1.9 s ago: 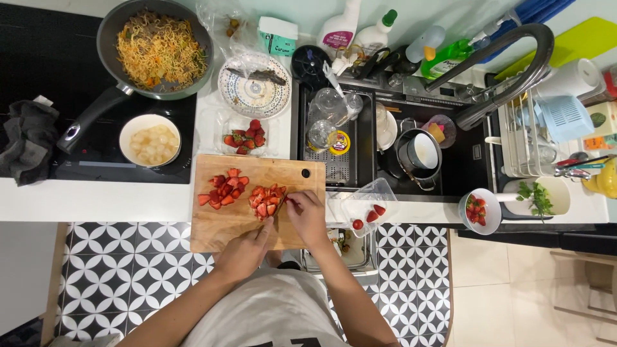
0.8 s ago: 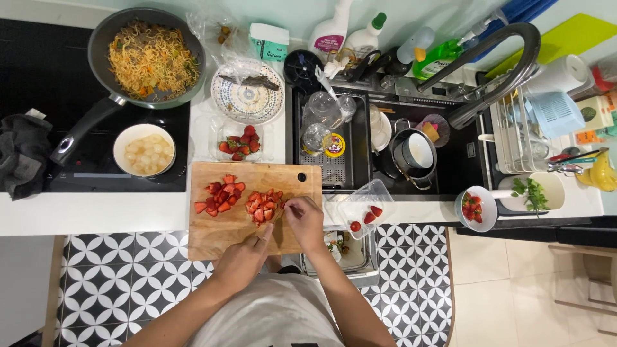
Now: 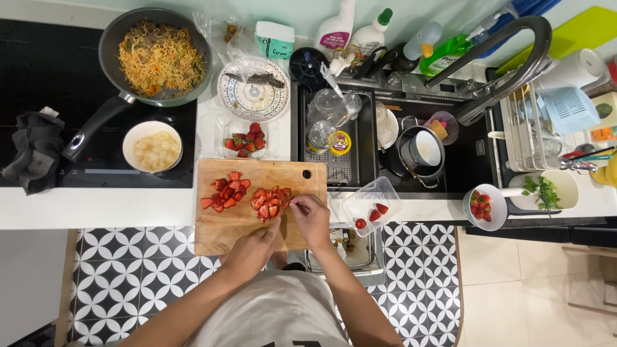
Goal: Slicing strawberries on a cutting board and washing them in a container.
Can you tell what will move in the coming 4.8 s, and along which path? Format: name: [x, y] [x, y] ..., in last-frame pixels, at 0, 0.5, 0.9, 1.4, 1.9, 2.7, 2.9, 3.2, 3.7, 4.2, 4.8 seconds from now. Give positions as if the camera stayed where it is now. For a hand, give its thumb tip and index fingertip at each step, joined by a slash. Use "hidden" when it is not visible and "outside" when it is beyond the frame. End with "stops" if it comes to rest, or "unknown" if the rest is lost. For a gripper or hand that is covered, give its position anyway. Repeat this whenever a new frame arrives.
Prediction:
large hulled strawberry: [382, 208] [382, 208] [382, 208] [382, 208] [348, 207] [287, 204] stops
left hand: [271, 246]/[275, 217] [267, 252]/[271, 222] [273, 238]/[277, 212] [261, 254]/[268, 228] [272, 249]/[276, 222] [262, 249]/[267, 217] [264, 250]/[270, 219] [262, 249]/[269, 218] [266, 248]/[270, 218] [270, 250]/[275, 217] [272, 247]/[275, 218]
right hand: [291, 205]/[294, 200] [292, 204]/[295, 200] [291, 204]/[293, 201] [294, 205]/[296, 199] [383, 207]/[380, 202] [291, 207]/[293, 200] [291, 206]/[292, 201] [293, 206]/[293, 201] stops

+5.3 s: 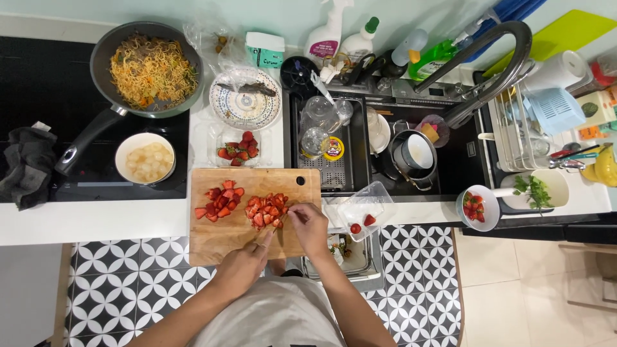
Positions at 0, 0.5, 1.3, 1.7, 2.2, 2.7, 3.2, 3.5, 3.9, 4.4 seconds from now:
pointed hulled strawberry: [369, 220] [369, 220] [369, 220] [369, 220] [369, 220] [369, 220] [369, 221] [368, 207] [291, 214] [286, 210]
left hand: [264, 260]/[267, 230] [269, 247]/[274, 218] [272, 244]/[275, 225] [274, 246]/[276, 227] [272, 252]/[275, 230] [252, 259]/[268, 234] [262, 255]/[269, 226] [258, 261]/[268, 232] stops
right hand: [290, 213]/[293, 208] [290, 213]/[291, 209] [293, 214]/[295, 210] [295, 215]/[297, 211] [292, 213]/[294, 209] [277, 217]/[282, 212] [366, 218]/[373, 209] [363, 216]/[369, 201] [290, 219]/[292, 210] [289, 215]/[290, 210]

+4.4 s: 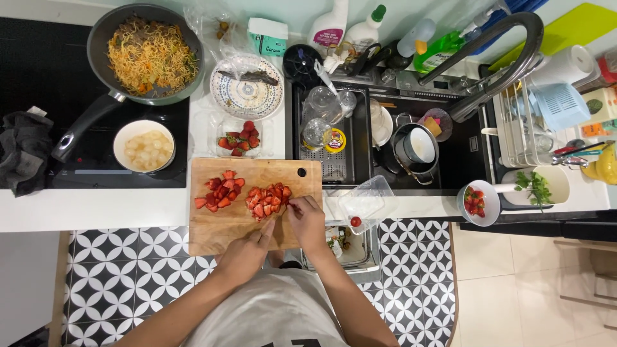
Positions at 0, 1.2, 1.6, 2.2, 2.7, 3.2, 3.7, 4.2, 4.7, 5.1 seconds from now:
small kitchen knife: [275, 217] [276, 217] [276, 220] [275, 221] [279, 216] [277, 219] [279, 218] [280, 220] [264, 210] [270, 229]
pointed hulled strawberry: [287, 201] [289, 205] [288, 207] [288, 206] [287, 206] [289, 206] [292, 209] [292, 211] [275, 207] hidden
left hand: [258, 252]/[268, 219] [264, 248]/[270, 218] [264, 251]/[269, 222] [264, 252]/[268, 223] [269, 247]/[273, 218] [259, 251]/[271, 219] [261, 250]/[272, 218] [258, 247]/[275, 217] [248, 246]/[259, 203] [253, 260]/[263, 232]
right hand: [290, 207]/[291, 202] [291, 206]/[293, 202] [291, 207]/[294, 203] [291, 207]/[294, 204] [291, 206]/[293, 202] [298, 208]/[298, 203] [297, 209]/[298, 207] [298, 213]/[298, 208] [274, 213]/[282, 206] [343, 206]/[339, 194]

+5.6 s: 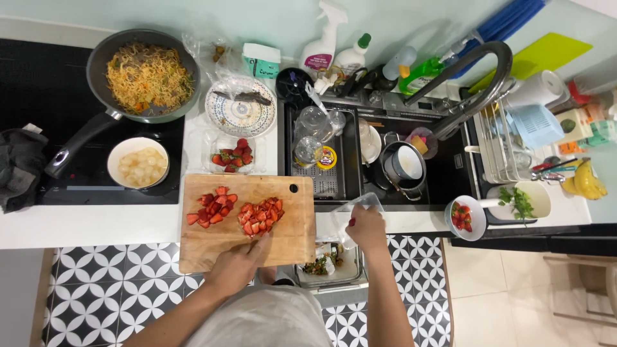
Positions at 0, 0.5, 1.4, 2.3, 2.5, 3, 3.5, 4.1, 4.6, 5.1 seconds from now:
round hulled strawberry: [352, 222] [287, 216] stops
left hand: [255, 262]/[265, 232] [260, 260]/[266, 227] [260, 265]/[267, 232] [263, 261]/[270, 230] [263, 264]/[268, 232] [262, 262]/[267, 231] stops
right hand: [351, 231]/[355, 218] [285, 220]/[287, 211] [290, 218]/[291, 212] [289, 218]/[292, 213] [289, 218]/[292, 214] [289, 218]/[291, 214] [289, 221]/[292, 218] [291, 217]/[296, 213] [290, 218]/[292, 214] [292, 220]/[292, 216]

